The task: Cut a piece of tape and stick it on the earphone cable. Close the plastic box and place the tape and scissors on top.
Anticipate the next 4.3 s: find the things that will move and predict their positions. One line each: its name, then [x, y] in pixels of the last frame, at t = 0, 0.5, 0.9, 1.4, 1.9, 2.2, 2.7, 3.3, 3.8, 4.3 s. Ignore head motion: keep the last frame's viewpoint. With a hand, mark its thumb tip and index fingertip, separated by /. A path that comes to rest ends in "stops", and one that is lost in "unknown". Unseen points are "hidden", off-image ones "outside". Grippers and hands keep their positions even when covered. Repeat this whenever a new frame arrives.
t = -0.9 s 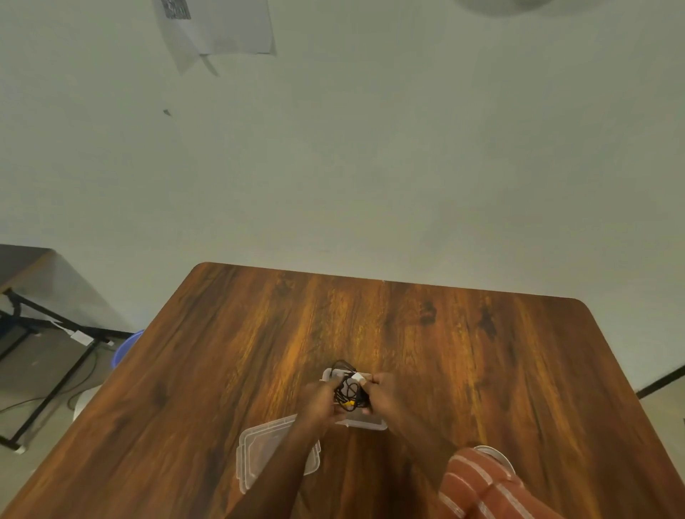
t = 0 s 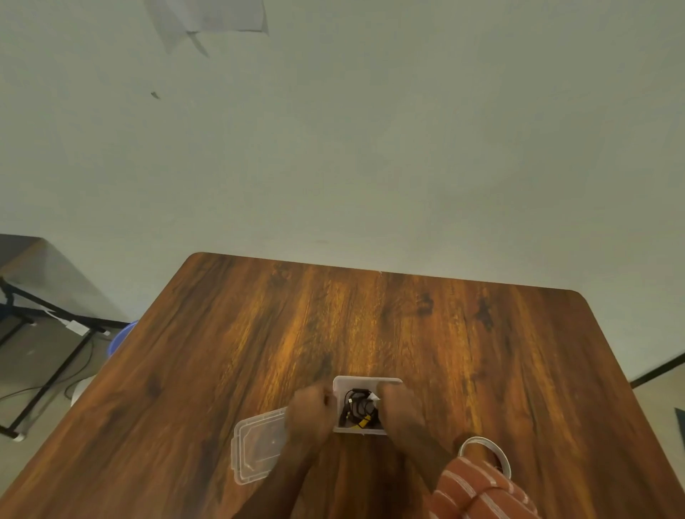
clear plastic lid: [268, 443] [312, 429] [345, 418] [389, 403] [379, 411] [375, 405] [376, 403] [377, 416] [381, 417] [382, 420]
clear plastic box with red latches: [366, 406] [369, 415] [376, 421] [376, 421] [376, 421] [376, 421] [375, 414] [378, 422] stops
roll of white tape: [485, 461] [485, 461] [485, 461] [485, 461] [485, 461] [485, 461] [485, 461] [485, 461] [485, 461] [459, 423]
right hand: [385, 393]/[385, 394] [403, 414]/[402, 405] [419, 394]/[416, 410] [406, 426]/[409, 422] [385, 433]/[404, 429] [407, 417]/[406, 418] [401, 419]/[409, 418] [402, 436]/[417, 422] [416, 429]/[420, 423] [445, 482]/[445, 442]

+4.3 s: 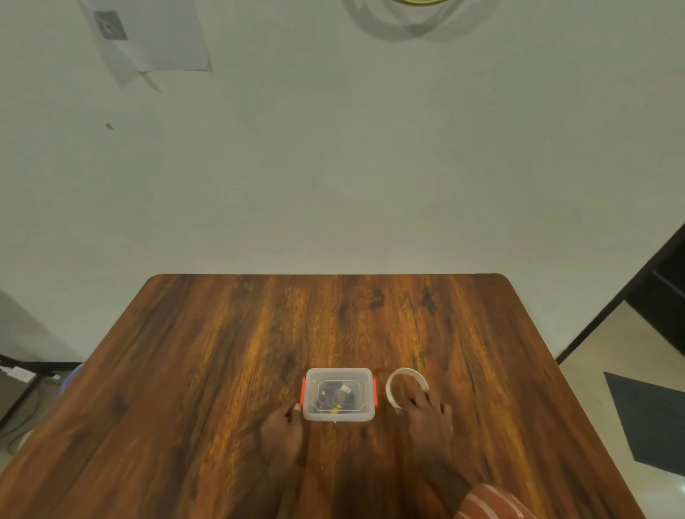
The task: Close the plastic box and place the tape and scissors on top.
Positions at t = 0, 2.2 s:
roll of white tape: [408, 390] [327, 386]
left hand: [294, 407]/[300, 411] [391, 429]/[396, 429]
right hand: [399, 440]/[397, 406] [487, 369]/[481, 357]

